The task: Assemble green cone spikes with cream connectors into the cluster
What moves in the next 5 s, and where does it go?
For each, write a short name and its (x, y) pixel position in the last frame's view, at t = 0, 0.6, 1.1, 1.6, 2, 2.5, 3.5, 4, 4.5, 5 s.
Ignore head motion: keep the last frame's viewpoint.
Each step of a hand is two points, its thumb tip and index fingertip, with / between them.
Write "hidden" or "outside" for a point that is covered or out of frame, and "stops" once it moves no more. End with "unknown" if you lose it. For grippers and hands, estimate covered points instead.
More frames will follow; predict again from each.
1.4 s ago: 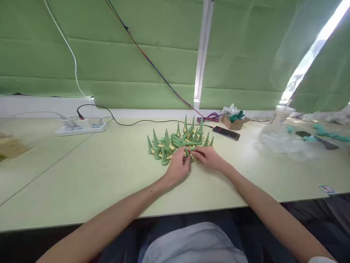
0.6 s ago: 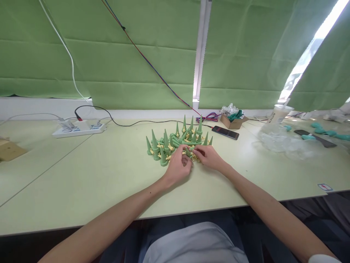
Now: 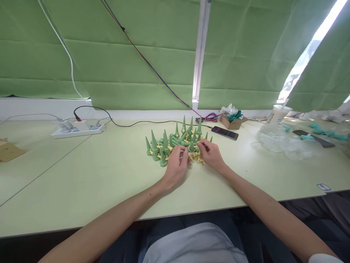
left hand: (189, 150)/(189, 154) (189, 150)/(191, 165) (190, 152)/(191, 165) (195, 157)/(191, 166) (191, 158)/(190, 161) (190, 153)/(189, 154) (186, 148)/(191, 161) (193, 154)/(189, 163) (195, 158)/(191, 157) (193, 157)/(190, 154)
right hand: (198, 143)/(198, 149) (195, 146)/(196, 152) (195, 146)/(196, 152) (196, 146)/(198, 153) (195, 147)/(200, 155) (200, 143)/(201, 150) (196, 146)/(195, 152) (195, 146)/(197, 153) (195, 147)/(200, 156) (193, 148)/(198, 156)

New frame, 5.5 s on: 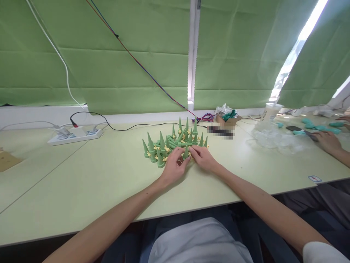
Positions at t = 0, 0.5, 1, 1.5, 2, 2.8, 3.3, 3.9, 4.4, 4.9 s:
left hand: (191, 157)/(189, 156) (191, 156)/(190, 154) (187, 150)/(186, 158) (188, 151)/(187, 160) (189, 156)/(186, 163) (185, 149)/(191, 167) (187, 151)/(193, 165) (193, 159)/(192, 158) (191, 159)/(190, 161) (189, 159)/(189, 160)
right hand: (190, 148)/(197, 157) (191, 148)/(196, 157) (194, 145)/(197, 153) (193, 147)/(196, 156) (194, 146)/(199, 156) (197, 144)/(199, 154) (196, 145)/(198, 155) (192, 147)/(198, 156) stops

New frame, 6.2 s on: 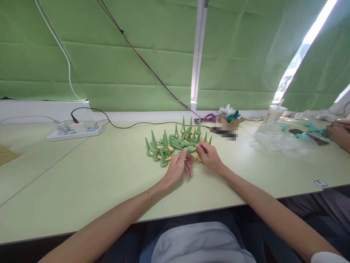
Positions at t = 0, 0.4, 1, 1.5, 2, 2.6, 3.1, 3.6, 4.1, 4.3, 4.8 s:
left hand: (189, 149)/(193, 163) (190, 149)/(194, 162) (193, 151)/(194, 163) (192, 153)/(191, 163) (196, 156)/(192, 161) (196, 157)/(188, 162) (195, 157)/(188, 161) (195, 158)/(188, 160) (195, 158)/(190, 160) (193, 157)/(192, 157) (189, 151)/(189, 160)

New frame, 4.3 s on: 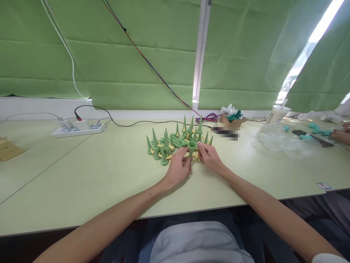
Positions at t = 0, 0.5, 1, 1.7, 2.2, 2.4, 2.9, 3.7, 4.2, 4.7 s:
left hand: (194, 156)/(193, 156) (190, 150)/(190, 159) (189, 147)/(193, 162) (191, 151)/(196, 163) (193, 152)/(194, 162) (194, 153)/(192, 163) (196, 156)/(191, 160) (192, 157)/(193, 161) (193, 155)/(194, 156) (191, 151)/(190, 159)

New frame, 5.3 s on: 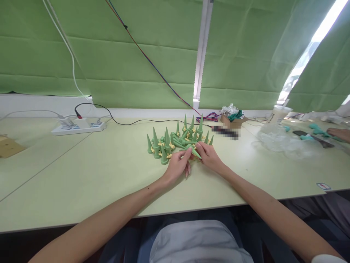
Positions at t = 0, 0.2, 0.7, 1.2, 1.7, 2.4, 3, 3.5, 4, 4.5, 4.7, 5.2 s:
green plastic cone: (194, 151) (195, 153) (195, 154) (193, 152) (193, 149) (190, 151) (192, 151) (191, 151) (191, 149) (188, 150) (190, 148) (194, 143)
left hand: (193, 148)/(194, 161) (193, 149)/(194, 162) (197, 155)/(191, 158) (194, 155)/(193, 151) (195, 154)/(190, 149) (188, 145)/(195, 157) (193, 150)/(192, 159) (197, 155)/(195, 157) (196, 154)/(194, 157) (195, 152)/(194, 153) (195, 153)/(194, 152) (191, 149)/(190, 162)

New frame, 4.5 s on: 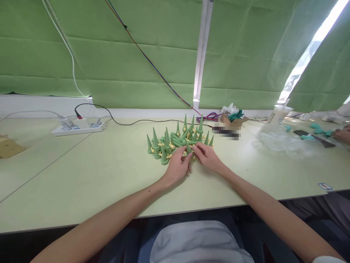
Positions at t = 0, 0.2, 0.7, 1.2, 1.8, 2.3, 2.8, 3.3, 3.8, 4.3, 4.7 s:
green plastic cone: (189, 150) (190, 148) (194, 143) (190, 150) (191, 152) (192, 153) (195, 156) (194, 155) (193, 153) (194, 153) (195, 150)
left hand: (195, 153)/(194, 153) (195, 153)/(194, 152) (191, 149)/(191, 162) (189, 146)/(192, 167) (189, 148)/(194, 169) (190, 149)/(196, 167) (193, 151)/(195, 163) (200, 159)/(196, 157) (198, 160)/(189, 162) (196, 158)/(192, 159) (191, 150)/(190, 154)
right hand: (193, 146)/(199, 156) (194, 145)/(200, 154) (198, 141)/(202, 150) (194, 147)/(196, 153) (194, 148)/(201, 157) (194, 148)/(201, 157) (195, 147)/(202, 156) (195, 146)/(202, 157) (195, 146)/(203, 159) (195, 146)/(203, 160) (198, 143)/(203, 154)

